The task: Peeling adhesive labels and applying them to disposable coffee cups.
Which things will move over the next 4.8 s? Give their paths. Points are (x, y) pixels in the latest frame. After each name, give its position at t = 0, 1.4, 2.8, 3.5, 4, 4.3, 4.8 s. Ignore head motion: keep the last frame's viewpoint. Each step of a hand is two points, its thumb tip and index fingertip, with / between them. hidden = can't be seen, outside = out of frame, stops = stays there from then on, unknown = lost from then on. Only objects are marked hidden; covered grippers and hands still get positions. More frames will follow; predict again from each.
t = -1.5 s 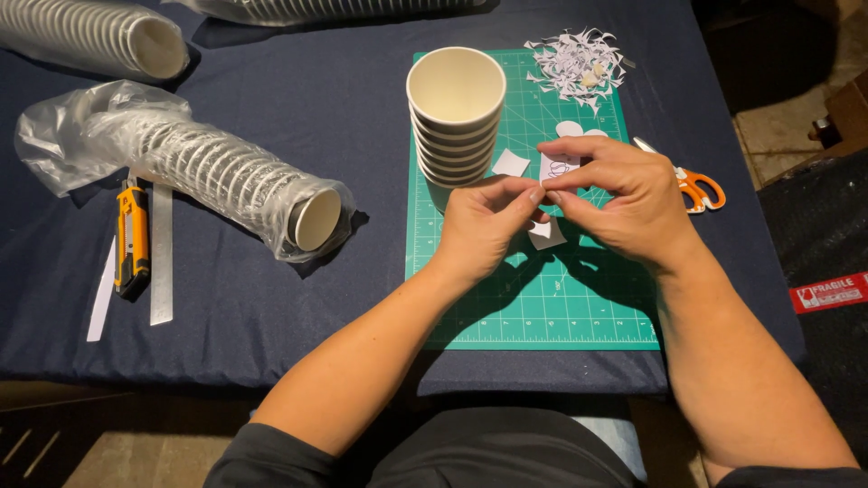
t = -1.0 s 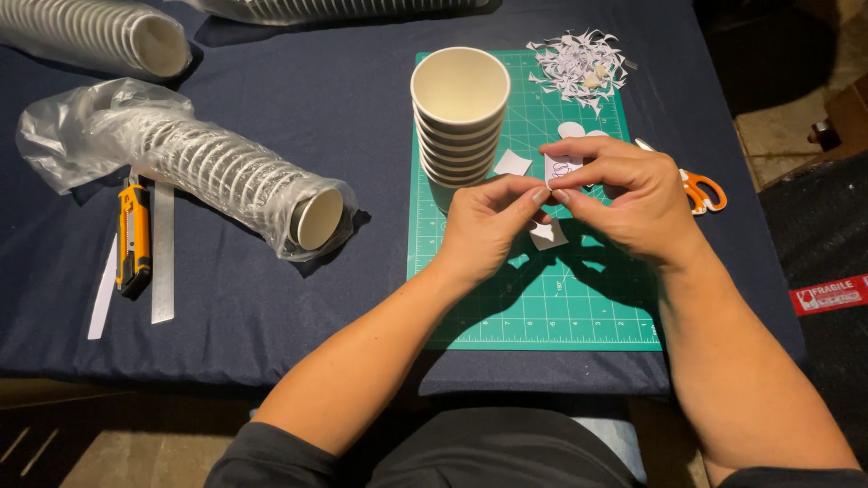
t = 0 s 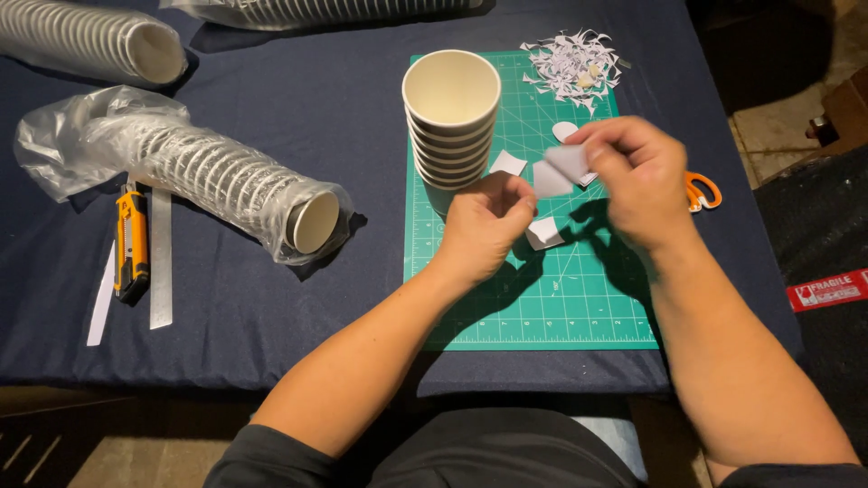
stack of black paper cups: (450, 134) (451, 134) (502, 106) (504, 105) (509, 102) (500, 99) (524, 116)
black paper cup: (441, 198) (449, 198) (502, 184) (503, 185) (505, 186) (499, 184) (514, 197)
black paper cup: hidden hidden (501, 134) (502, 134) (506, 135) (500, 131) (515, 153)
square white logo label: (568, 161) (583, 90) (522, 183) (522, 182) (512, 185) (503, 183) (526, 192)
white backing paper square: (548, 182) (553, 258) stops
left hand: (534, 204)/(535, 200) (491, 201)/(414, 152) (492, 139)/(499, 146) (494, 137)/(504, 152) (481, 133)/(517, 155) (471, 132)/(514, 153) (510, 152)/(519, 148)
right hand: (587, 144)/(582, 151) (581, 137)/(594, 100) (526, 175)/(533, 178) (524, 176)/(534, 179) (518, 174)/(555, 151) (508, 190)/(536, 142) (491, 205)/(514, 156)

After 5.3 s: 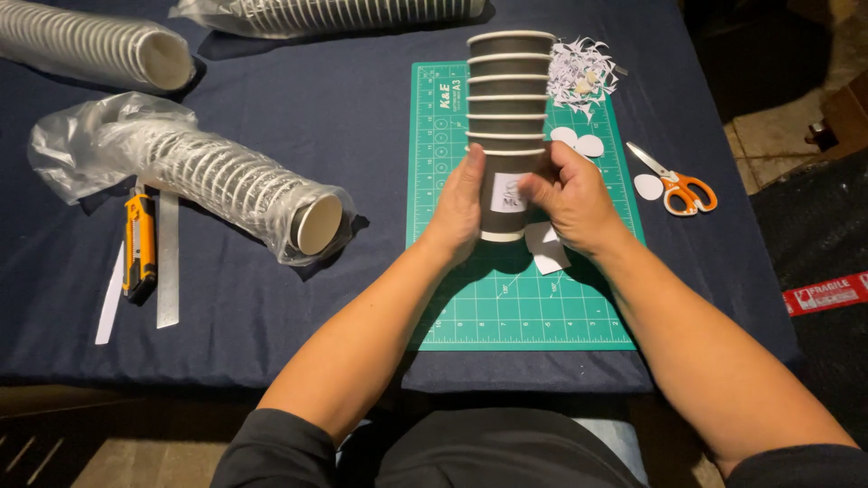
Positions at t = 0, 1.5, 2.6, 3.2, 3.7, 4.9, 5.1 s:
stack of black paper cups: (509, 111) (586, 127) (514, 220) (462, 138) (453, 131) stops
black paper cup: (503, 194) (536, 204) (458, 122) (458, 79) (453, 88) stops
black paper cup: (506, 144) (560, 163) (540, 269) (474, 203) (460, 196) (442, 188) (442, 188)
square white logo label: (510, 192) (557, 208) (478, 130) hidden hidden hidden hidden
square white logo label: (575, 166) (575, 166) (575, 166) (575, 156) (585, 143) (536, 187) (541, 184)
left hand: (475, 139)/(519, 153) (567, 222)/(551, 191) (472, 127)/(465, 106) (495, 142)/(416, 64) (470, 158)/(390, 72) (522, 186)/(526, 194) (523, 183)/(528, 189)
right hand: (503, 181)/(515, 166) (560, 160)/(559, 118) (504, 241)/(495, 215) (567, 165)/(586, 138) (586, 154)/(595, 146) (540, 193)/(543, 182) (531, 198)/(534, 183)

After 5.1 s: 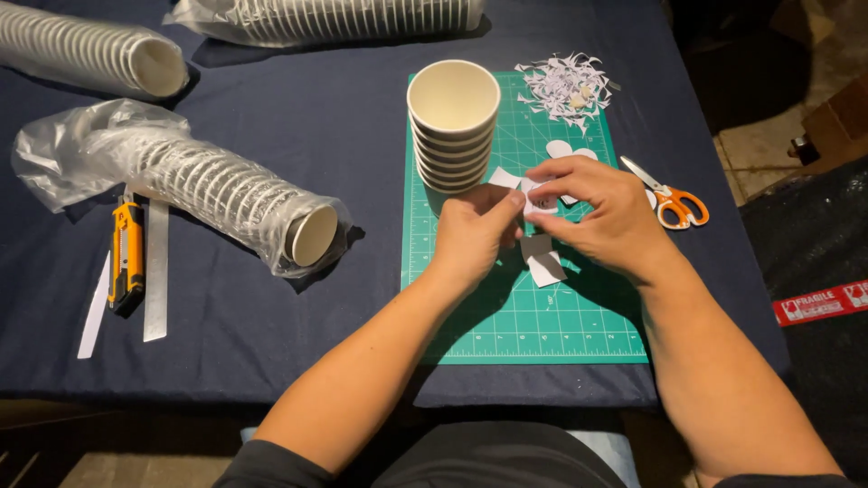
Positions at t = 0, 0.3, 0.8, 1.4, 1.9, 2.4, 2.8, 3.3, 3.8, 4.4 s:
square white logo label: (538, 198) (544, 181) stops
right hand: (529, 212)/(533, 197) (536, 205)/(537, 194) (538, 204)/(536, 195) (539, 204)/(536, 200) (541, 203)/(534, 202) (541, 203)/(533, 202) (541, 204)/(534, 202) (538, 203)/(537, 197) (543, 201)/(536, 200) (544, 199)/(534, 198)

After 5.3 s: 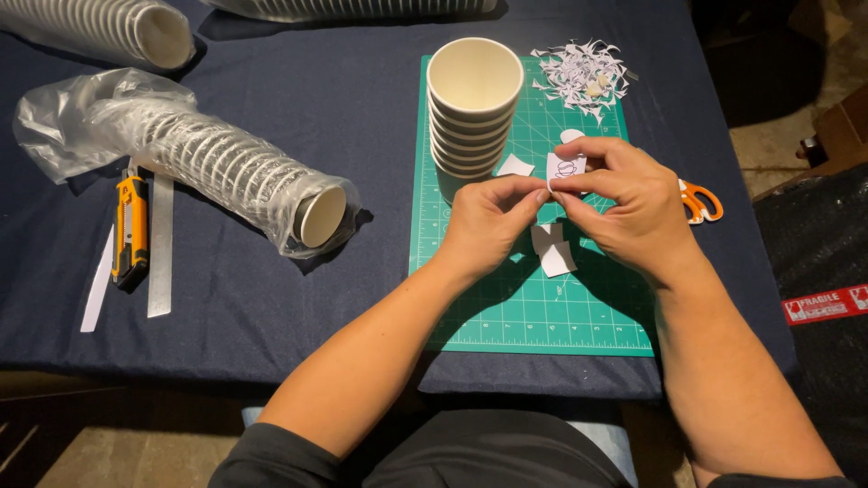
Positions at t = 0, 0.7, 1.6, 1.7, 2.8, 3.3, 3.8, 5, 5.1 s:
stack of black paper cups: (472, 123) (472, 123) (472, 123) (472, 123) (472, 123) (472, 123) (472, 123) (488, 104) (490, 107)
black paper cup: (475, 79) (475, 79) (475, 79) (475, 79) (475, 79) (475, 79) (475, 79) (483, 21) (486, 26)
black paper cup: (454, 184) (454, 184) (454, 184) (454, 184) (454, 184) (454, 184) (454, 184) (495, 169) (498, 172)
square white logo label: (566, 168) (567, 167) (566, 168) (566, 168) (565, 176) (548, 171) (575, 170) (588, 126) (568, 145)
white backing paper square: hidden hidden hidden hidden (551, 184) (532, 175) (514, 186) (546, 240) (546, 240)
left hand: (546, 192)/(553, 183) (546, 194)/(552, 184) (545, 194)/(552, 187) (545, 194)/(552, 186) (541, 199)/(546, 198) (539, 184)/(539, 215) (523, 205)/(518, 217) (492, 125)/(506, 130) (493, 124)/(508, 131)
right hand: (560, 189)/(554, 185) (560, 187)/(554, 186) (563, 186)/(555, 187) (563, 187)/(554, 187) (579, 166)/(576, 173) (556, 180)/(556, 181) (573, 172)/(573, 165) (590, 149)/(593, 133) (573, 158)/(575, 150)

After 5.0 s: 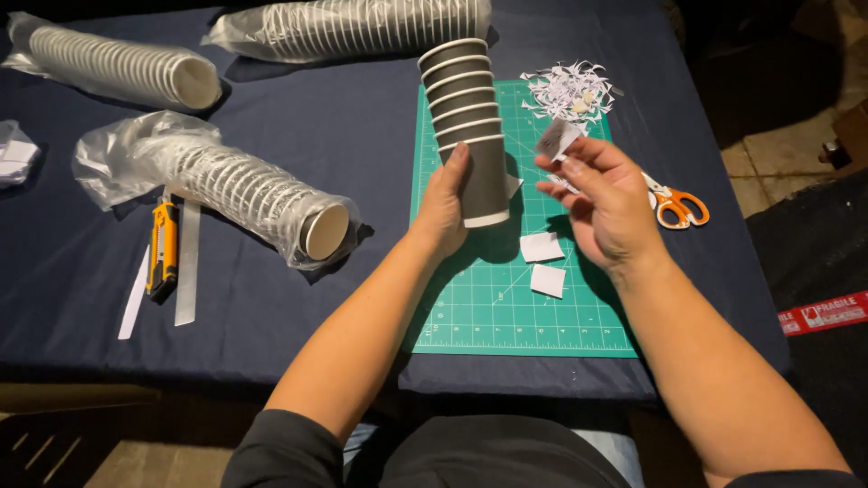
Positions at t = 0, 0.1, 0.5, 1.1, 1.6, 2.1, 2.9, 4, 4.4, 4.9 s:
stack of black paper cups: (467, 125) (468, 128) (476, 137) (484, 141) (494, 144) (504, 148) (563, 146) (454, 141) (434, 141) (433, 142)
black paper cup: (454, 54) (456, 59) (468, 71) (478, 74) (491, 73) (506, 82) (582, 91) hidden hidden hidden
black paper cup: (481, 183) (483, 185) (487, 195) (490, 200) (495, 207) (499, 213) (521, 238) (454, 99) (430, 97) (430, 98)
square white logo label: (557, 140) (541, 158) (505, 198) (505, 199) (499, 207) (513, 207) (534, 255) hidden hidden hidden
left hand: (471, 143)/(489, 148) (472, 142)/(490, 148) (475, 156)/(485, 168) (480, 160)/(488, 171) (472, 154)/(503, 170) (488, 167)/(497, 177) (557, 249)/(541, 220) (477, 155)/(429, 75) (453, 150)/(387, 72) (514, 220)/(519, 202)
right hand: (560, 160)/(563, 145) (546, 169)/(549, 162) (505, 196)/(514, 196) (506, 196)/(518, 197) (505, 185)/(530, 161) (486, 223)/(505, 173) (551, 158)/(547, 153) (561, 174)/(570, 153) (573, 170)/(575, 164) (588, 161)/(587, 158)

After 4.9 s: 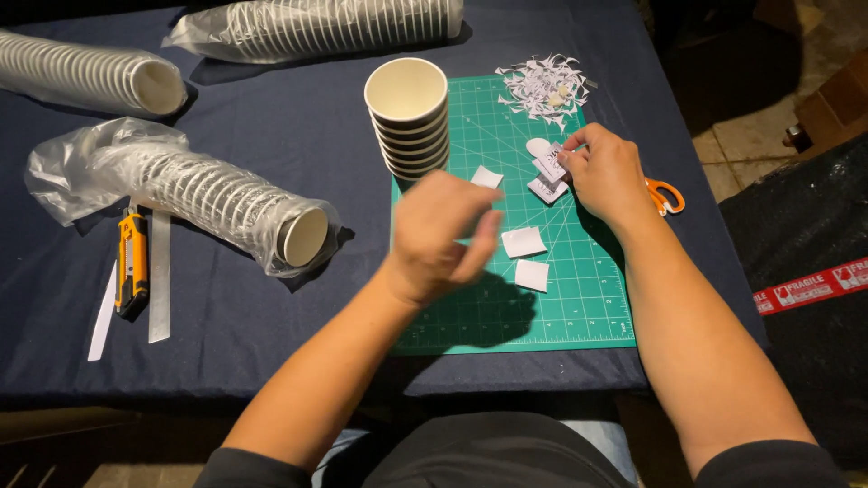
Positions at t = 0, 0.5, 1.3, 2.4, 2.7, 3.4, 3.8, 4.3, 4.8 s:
square white logo label: (551, 164) (526, 194) (494, 171) (493, 177) (496, 176) stops
left hand: (498, 215)/(502, 197) (516, 194)/(513, 186) (493, 189)/(502, 188) (501, 195)/(505, 190) stops
right hand: (568, 153)/(567, 150) (529, 180)/(522, 173) (498, 196)/(498, 180) (502, 199)/(502, 187) (504, 196)/(502, 188) (510, 194)/(503, 194) stops

